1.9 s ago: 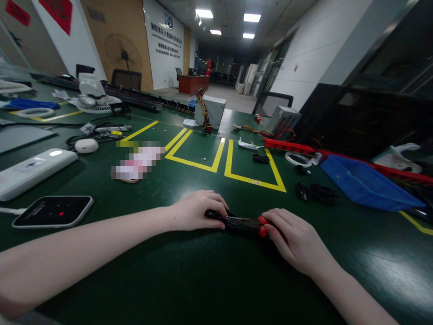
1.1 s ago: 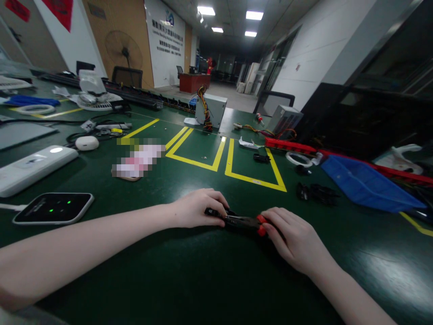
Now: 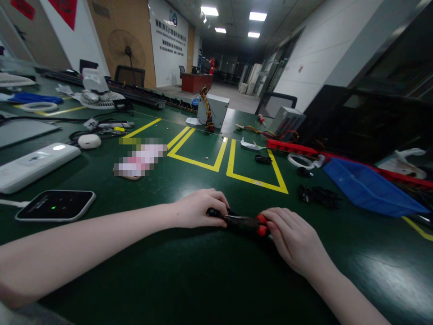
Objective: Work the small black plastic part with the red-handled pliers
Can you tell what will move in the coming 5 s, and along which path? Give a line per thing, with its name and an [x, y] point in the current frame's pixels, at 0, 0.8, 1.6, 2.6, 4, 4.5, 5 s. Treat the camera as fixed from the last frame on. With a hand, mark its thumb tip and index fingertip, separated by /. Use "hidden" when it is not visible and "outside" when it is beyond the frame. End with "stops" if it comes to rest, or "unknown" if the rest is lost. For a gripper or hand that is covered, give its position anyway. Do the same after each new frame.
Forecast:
red-handled needle-nose pliers: [258, 224] [259, 225] [261, 223] [266, 222] [252, 205] [252, 207] [248, 209]
small black plastic part: [223, 215] [223, 218] [223, 219] [229, 219] [227, 207] [226, 208] [225, 212]
left hand: [225, 225]/[225, 222] [223, 225]/[225, 222] [224, 226]/[226, 222] [224, 221]/[228, 219] [224, 207]/[225, 208] [225, 211]/[226, 211] [224, 216]/[225, 213]
right hand: [268, 223]/[260, 216] [267, 223]/[259, 218] [266, 226]/[262, 215] [273, 225]/[263, 212] [245, 206]/[253, 203] [253, 200]/[254, 207] [249, 202]/[253, 209]

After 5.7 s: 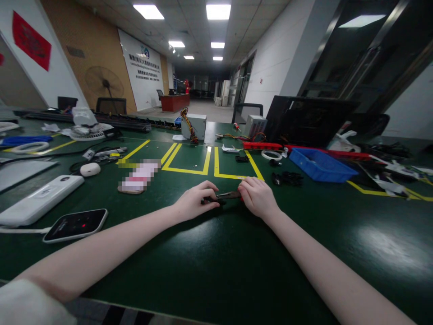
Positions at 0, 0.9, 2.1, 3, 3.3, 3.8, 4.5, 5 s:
left hand: [217, 205]/[214, 203] [217, 208]/[214, 206] [216, 206]/[217, 207] [215, 213]/[217, 209] [215, 212]/[216, 207] [215, 210]/[217, 207] [215, 208]/[218, 208] [216, 203]/[220, 206]
right hand: [239, 186]/[239, 192] [234, 190]/[237, 198] stops

